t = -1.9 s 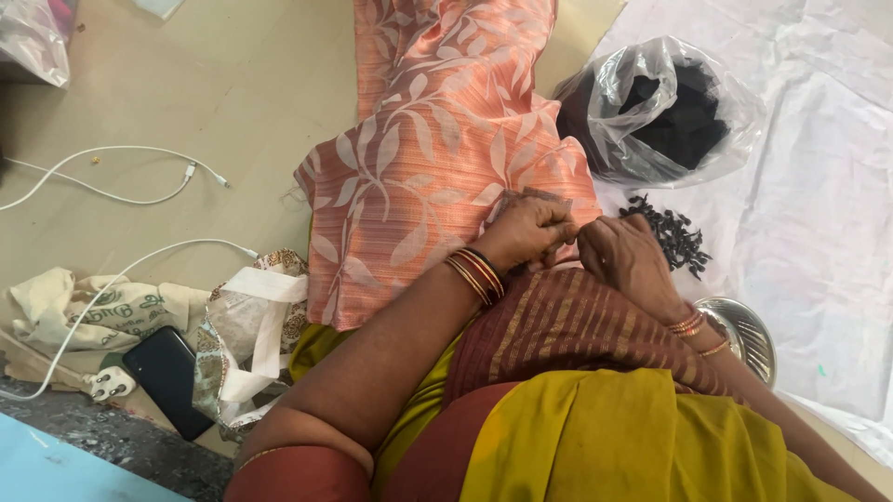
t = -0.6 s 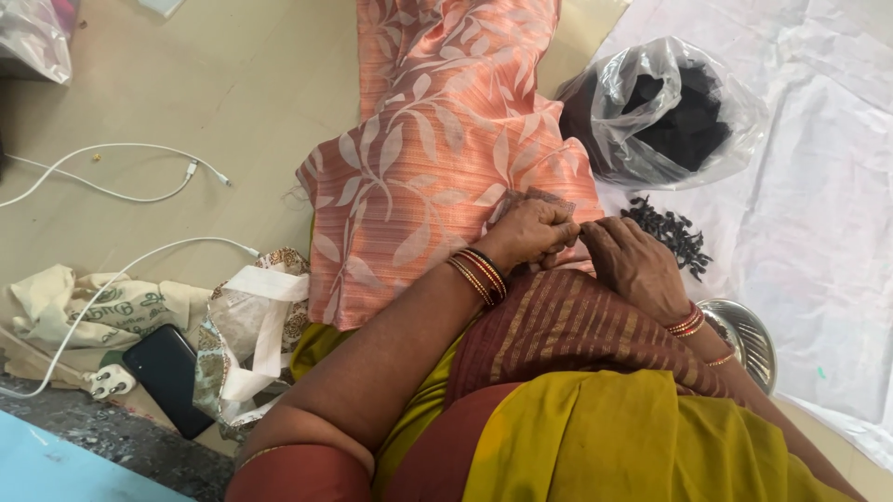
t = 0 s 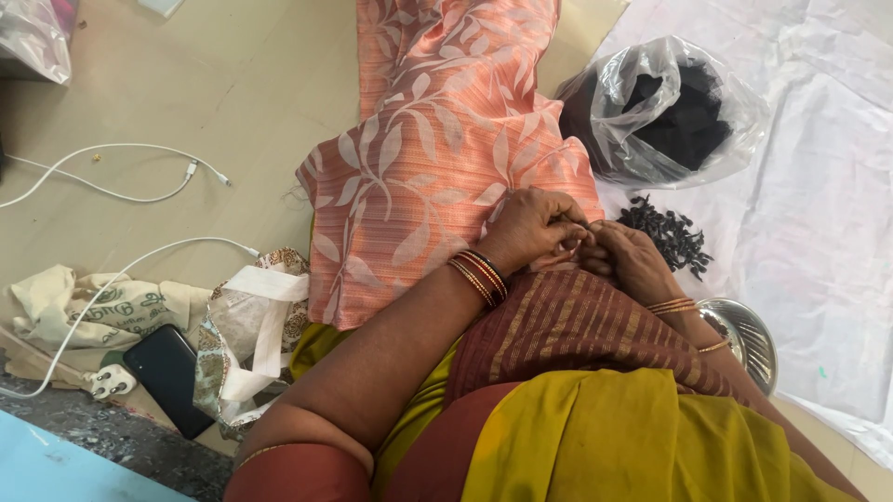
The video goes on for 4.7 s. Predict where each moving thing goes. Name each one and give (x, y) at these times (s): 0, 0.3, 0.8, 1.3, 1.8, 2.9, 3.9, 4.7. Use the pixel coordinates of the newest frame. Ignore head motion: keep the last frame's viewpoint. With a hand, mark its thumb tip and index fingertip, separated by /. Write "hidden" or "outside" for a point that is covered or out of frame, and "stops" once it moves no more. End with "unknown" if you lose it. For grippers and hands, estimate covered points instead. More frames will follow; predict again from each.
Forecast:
small twisted black fabric bundle: (586, 229) (587, 218) (581, 228) (583, 230) (581, 232) (573, 233) (565, 233) (557, 222)
left hand: (585, 230)/(582, 226) (584, 218)/(584, 218) (581, 233)/(575, 241) (583, 233)/(578, 239) (575, 233)/(573, 242) (574, 233)/(556, 252) (563, 229)/(547, 244) (554, 220)/(542, 235)
right hand: (600, 224)/(590, 242) (595, 222)/(588, 242) (592, 240)/(587, 217) (593, 236)/(591, 224) (590, 236)/(591, 221) (585, 260)/(581, 228) (565, 263)/(573, 239) (564, 244)/(569, 221)

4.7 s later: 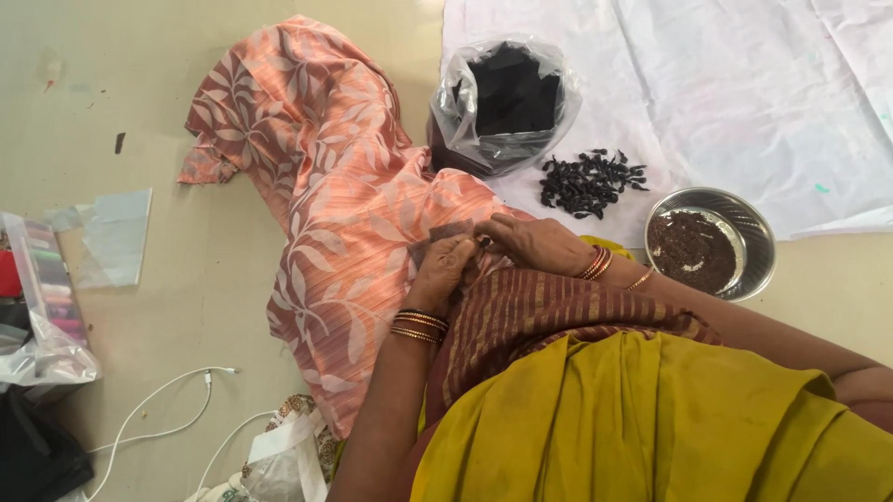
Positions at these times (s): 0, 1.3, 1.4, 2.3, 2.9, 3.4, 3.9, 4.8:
small twisted black fabric bundle: (476, 238) (487, 239) (490, 241) (494, 239) (481, 237) (490, 247) (478, 245) (497, 244)
left hand: (472, 239)/(470, 258) (485, 244)/(481, 258) (492, 245)/(485, 252) (491, 242)/(486, 249) (476, 236)/(484, 249) (489, 250)/(485, 261) (476, 248)/(481, 259) (501, 261)/(490, 254)
right hand: (494, 251)/(486, 230) (494, 247)/(499, 238) (494, 242)/(501, 247) (500, 238)/(510, 251) (496, 254)/(489, 236) (497, 249)/(502, 261) (494, 262)/(481, 241) (511, 266)/(505, 261)

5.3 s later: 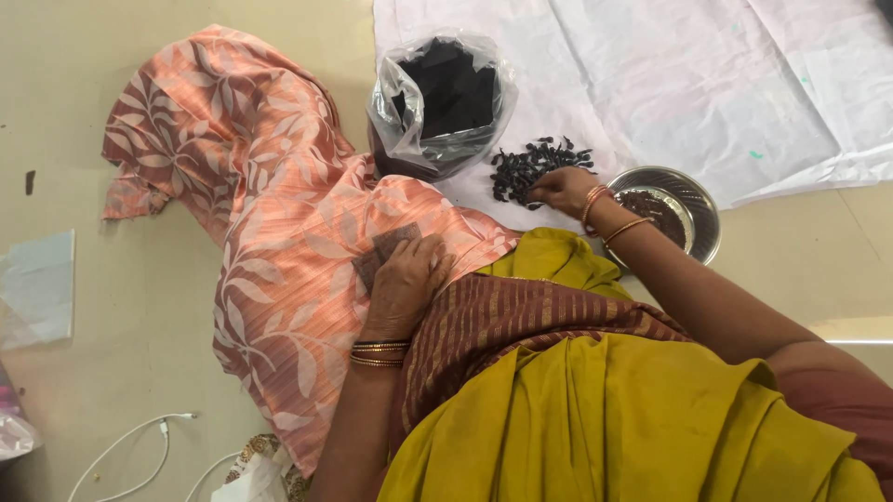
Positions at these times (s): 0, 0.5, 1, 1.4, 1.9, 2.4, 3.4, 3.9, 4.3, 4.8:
small twisted black fabric bundle: (529, 197) (577, 180) hidden hidden hidden hidden hidden hidden hidden hidden
black mesh fabric square: hidden hidden hidden hidden hidden hidden (465, 96) (415, 194) (403, 231) (407, 235)
black mesh fabric square: hidden hidden hidden hidden hidden hidden hidden hidden (430, 197) (444, 184)
left hand: (451, 258)/(437, 238) (452, 263)/(436, 247) (450, 259)/(436, 244) (448, 258)/(435, 244) (438, 270)/(440, 252) (446, 270)/(442, 249) (443, 251)/(436, 244) (419, 229)/(422, 218) (403, 233)/(402, 243) (407, 236)/(391, 214)
right hand: (533, 195)/(533, 193) (581, 187)/(582, 188) (602, 156)/(592, 152) (488, 88)/(483, 91) (422, 131)/(411, 100) (457, 101)/(451, 97) (475, 88)/(474, 89) (441, 178)/(438, 182) (451, 187)/(446, 191) (455, 185)/(448, 191)

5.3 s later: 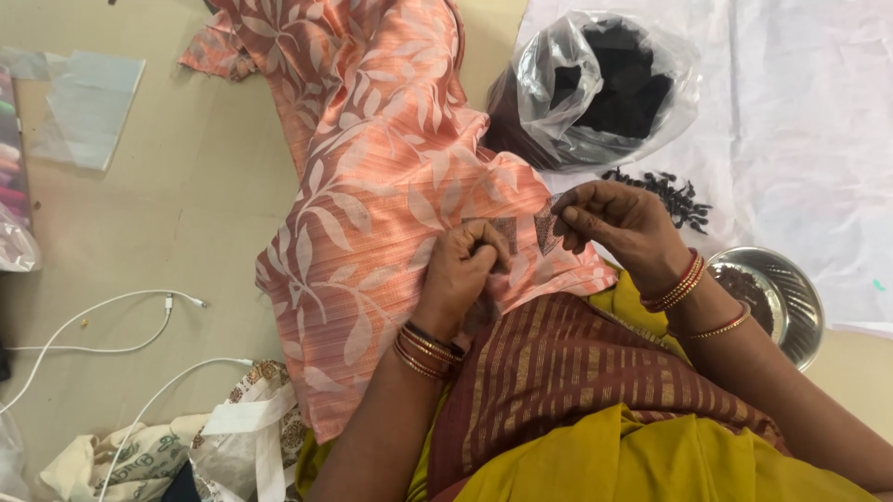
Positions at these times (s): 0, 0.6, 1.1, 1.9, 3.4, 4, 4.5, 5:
black mesh fabric square: (498, 240) (511, 239) (493, 230) (489, 254) (488, 250) (498, 255) (489, 261) (507, 256)
black mesh fabric square: (546, 229) (536, 229) (551, 213) (660, 122) hidden hidden hidden hidden
left hand: (491, 247)/(501, 254) (516, 241)/(520, 233) (464, 211)/(489, 196) (489, 246)/(499, 231) (494, 255)/(493, 225) (493, 267)/(506, 231) (489, 272)/(505, 236) (500, 272)/(517, 233)
right hand: (573, 214)/(560, 209) (550, 224)/(551, 210) (571, 208)/(565, 189) (665, 123)/(669, 126) (691, 290)/(694, 286) (674, 243)/(669, 243) (506, 265)/(510, 254) (526, 257)/(527, 248)

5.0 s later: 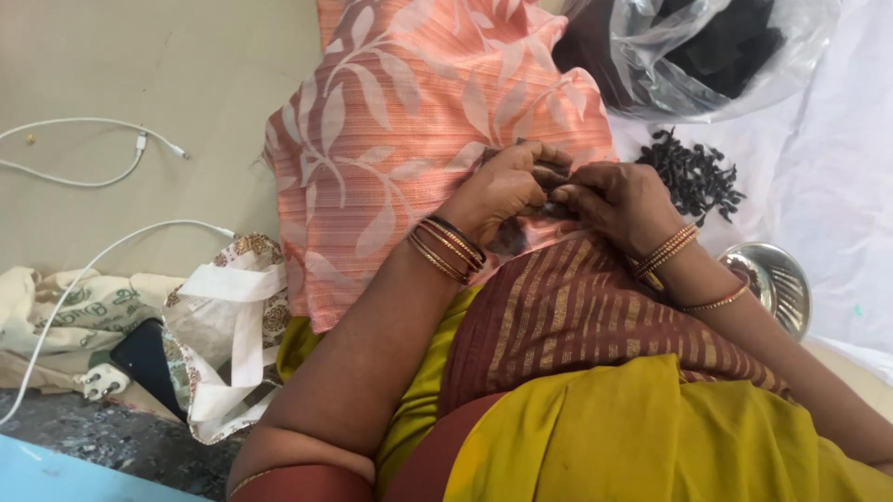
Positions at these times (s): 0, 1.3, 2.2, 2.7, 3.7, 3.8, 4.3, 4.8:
black mesh fabric square: (550, 188) (558, 194) (559, 190) (561, 194) (559, 189) (558, 189) (564, 197) (564, 199)
left hand: (541, 201)/(568, 166) (549, 197)/(570, 164) (554, 196)/(572, 167) (552, 190)/(561, 174) (552, 190)/(561, 181) stops
right hand: (569, 194)/(571, 185) (606, 174)/(588, 167) (589, 198)/(584, 187) (585, 199)/(585, 184) (578, 200)/(578, 186) (577, 200)/(578, 187) (582, 201)/(581, 188) (584, 206)/(581, 195)

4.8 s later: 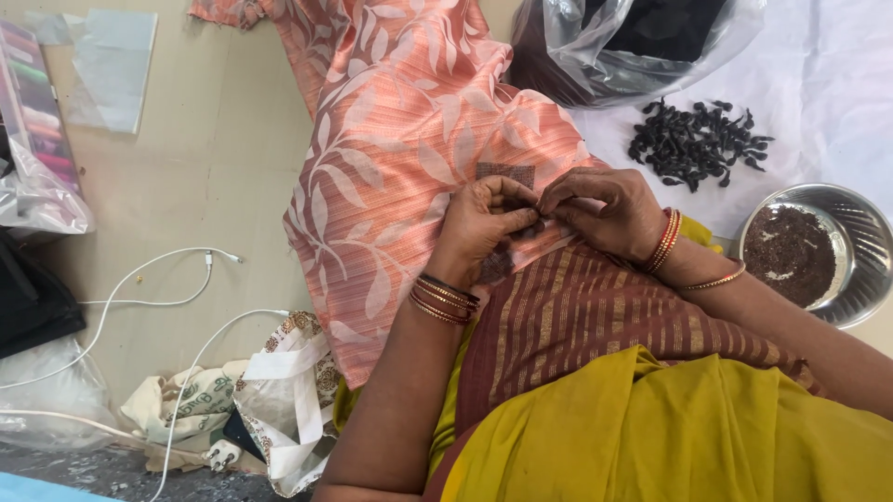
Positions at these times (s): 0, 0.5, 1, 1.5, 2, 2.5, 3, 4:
black mesh fabric square: (539, 212) (540, 209) (533, 212) (531, 217) (524, 217) (527, 217) (525, 219) (528, 196)
left hand: (534, 212)/(532, 197) (535, 212)/(526, 190) (533, 221)/(527, 194) (530, 228)/(525, 188) (535, 235)/(523, 174) (535, 237)/(521, 169) (529, 231)/(514, 172) (527, 209)/(520, 174)
right hand: (559, 214)/(549, 205) (559, 211)/(551, 194) (555, 217)/(544, 208) (552, 223)/(542, 220) (550, 234)/(519, 208) (545, 240)/(527, 214) (542, 221)/(535, 213) (552, 193)/(547, 187)

